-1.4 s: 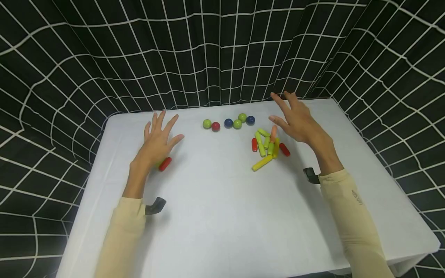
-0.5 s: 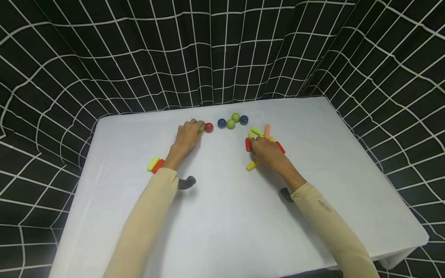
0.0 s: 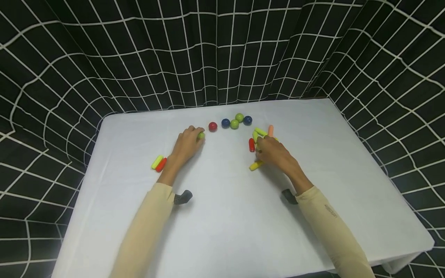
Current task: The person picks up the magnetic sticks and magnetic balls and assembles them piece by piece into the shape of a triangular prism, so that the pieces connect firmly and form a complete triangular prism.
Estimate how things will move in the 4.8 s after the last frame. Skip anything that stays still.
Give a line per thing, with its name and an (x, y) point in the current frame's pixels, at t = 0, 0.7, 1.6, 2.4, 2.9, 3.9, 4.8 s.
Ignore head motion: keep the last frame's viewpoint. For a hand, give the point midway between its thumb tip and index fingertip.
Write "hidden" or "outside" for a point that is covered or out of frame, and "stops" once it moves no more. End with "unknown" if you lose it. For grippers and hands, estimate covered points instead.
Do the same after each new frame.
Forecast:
green magnetic ball: (201, 136) (211, 177) stops
green magnetic ball: (234, 124) (234, 124) (234, 124) (236, 139) (235, 173) stops
short red magnetic stick: (252, 144) (252, 144) (252, 144) (252, 144) (252, 144) (252, 144) (240, 154)
left hand: (208, 134) (219, 178) stops
right hand: (262, 154) (230, 177) (229, 171) (239, 140) (237, 175) (236, 176) (240, 159)

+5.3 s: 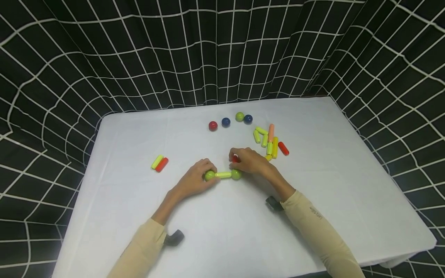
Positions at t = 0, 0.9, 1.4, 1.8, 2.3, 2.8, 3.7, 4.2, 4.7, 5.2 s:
blue magnetic ball: (248, 119) (247, 119) (238, 139) (234, 151) (235, 150) (233, 149) (233, 149) (233, 149) (221, 150) (221, 149)
short red magnetic stick: (162, 164) (162, 164) (162, 164) (162, 164) (162, 164) (162, 164) (182, 162) (207, 161) (215, 159) (216, 160)
left hand: (222, 178) (221, 177) (222, 177) (222, 177) (221, 177) (222, 176) (188, 162) (214, 156) (220, 160) (220, 169)
right hand: (234, 165) (251, 119) (239, 140) (234, 153) (233, 150) (240, 174) (236, 175) (236, 174) (231, 170) (234, 168)

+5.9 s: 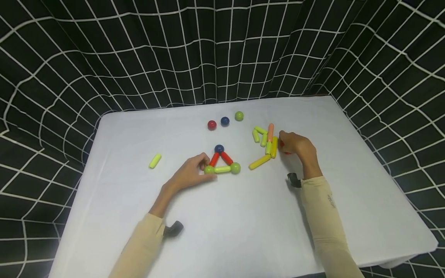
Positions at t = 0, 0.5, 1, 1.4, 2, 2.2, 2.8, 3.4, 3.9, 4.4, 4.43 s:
short red magnetic stick: (284, 149) (243, 144) (210, 163) (209, 165) stops
short lime magnetic stick: (268, 148) (268, 148) (268, 148) (268, 148) hidden hidden hidden hidden (236, 161) stops
right hand: (287, 148) (246, 148) (211, 168) (211, 171) (264, 144) (270, 151) (271, 150) (269, 150) (239, 161) stops

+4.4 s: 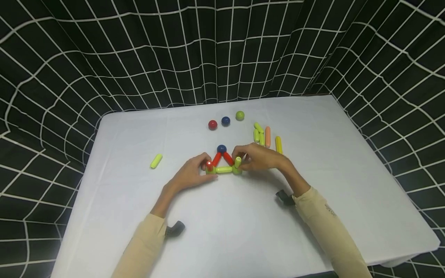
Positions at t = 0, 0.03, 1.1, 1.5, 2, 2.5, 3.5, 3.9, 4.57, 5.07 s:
green magnetic ball: (240, 116) (240, 116) (217, 146) (208, 163) stops
blue magnetic ball: (226, 121) (226, 121) (226, 121) (226, 121) (226, 121) (238, 131) (238, 157) stops
short lime magnetic stick: (262, 139) (262, 139) (262, 139) (262, 139) (262, 139) (262, 139) (262, 139) (260, 139) (256, 136) (222, 160)
right hand: (242, 164) (242, 162) (218, 150) (211, 169) (220, 128) (237, 135) (263, 138) (268, 144) (257, 140) (227, 162)

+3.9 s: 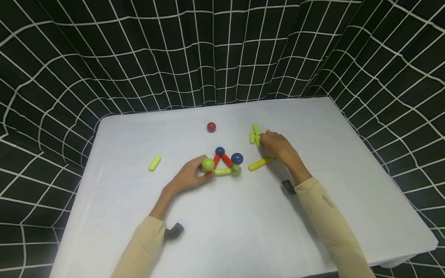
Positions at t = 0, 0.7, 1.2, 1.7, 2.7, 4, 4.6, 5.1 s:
green magnetic ball: hidden hidden hidden hidden hidden hidden (214, 152) (229, 146)
green magnetic ball: (236, 171) (236, 171) (236, 171) (236, 171) (236, 171) hidden (216, 169) (213, 158)
green magnetic ball: (208, 164) (208, 164) (208, 164) (208, 164) (208, 164) (209, 163) (213, 133) (228, 130)
blue magnetic ball: (220, 151) (220, 151) (220, 151) (220, 151) (220, 151) (220, 151) (238, 158) (237, 164)
blue magnetic ball: (237, 158) (237, 158) (237, 158) (237, 158) (237, 158) (239, 156) (219, 158) (213, 149)
short red magnetic stick: (216, 160) (216, 160) (216, 160) (216, 160) (216, 160) (216, 160) (226, 153) (232, 155)
short red magnetic stick: hidden hidden (208, 169) (209, 168) (209, 168) hidden hidden (228, 139)
short lime magnetic stick: (222, 171) (222, 171) (222, 171) (222, 171) (222, 171) (222, 171) (222, 162) (221, 154)
short lime magnetic stick: (236, 166) (236, 166) (236, 166) (236, 166) (236, 166) hidden hidden (213, 156)
short lime magnetic stick: (258, 141) (254, 138) (221, 161) (220, 159) (222, 159) (225, 160) (215, 145) (221, 139)
long yellow magnetic stick: (259, 164) (259, 164) hidden hidden (253, 178) (223, 168) (222, 157) (221, 149)
left hand: (216, 173) (216, 173) (218, 172) (219, 170) (218, 171) (220, 172) (222, 166) (219, 158)
right hand: (267, 146) (256, 141) (226, 163) (227, 161) (266, 181) (239, 175) (232, 178) (238, 163)

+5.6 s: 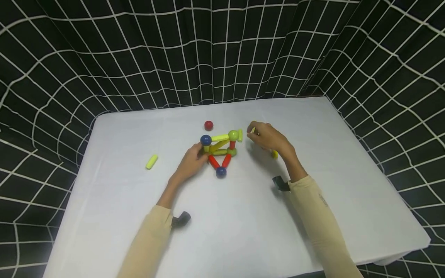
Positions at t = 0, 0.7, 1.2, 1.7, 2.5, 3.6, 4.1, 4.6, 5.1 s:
red magnetic ball: (209, 125) (209, 125) (209, 125) (209, 125) (209, 125) (228, 157) (222, 164) stops
short lime magnetic stick: (240, 135) (248, 147) (233, 158) (223, 169) stops
right hand: (249, 138) (255, 142) (237, 162) (226, 172) (237, 120) (229, 157) (226, 162) (256, 129) (259, 137)

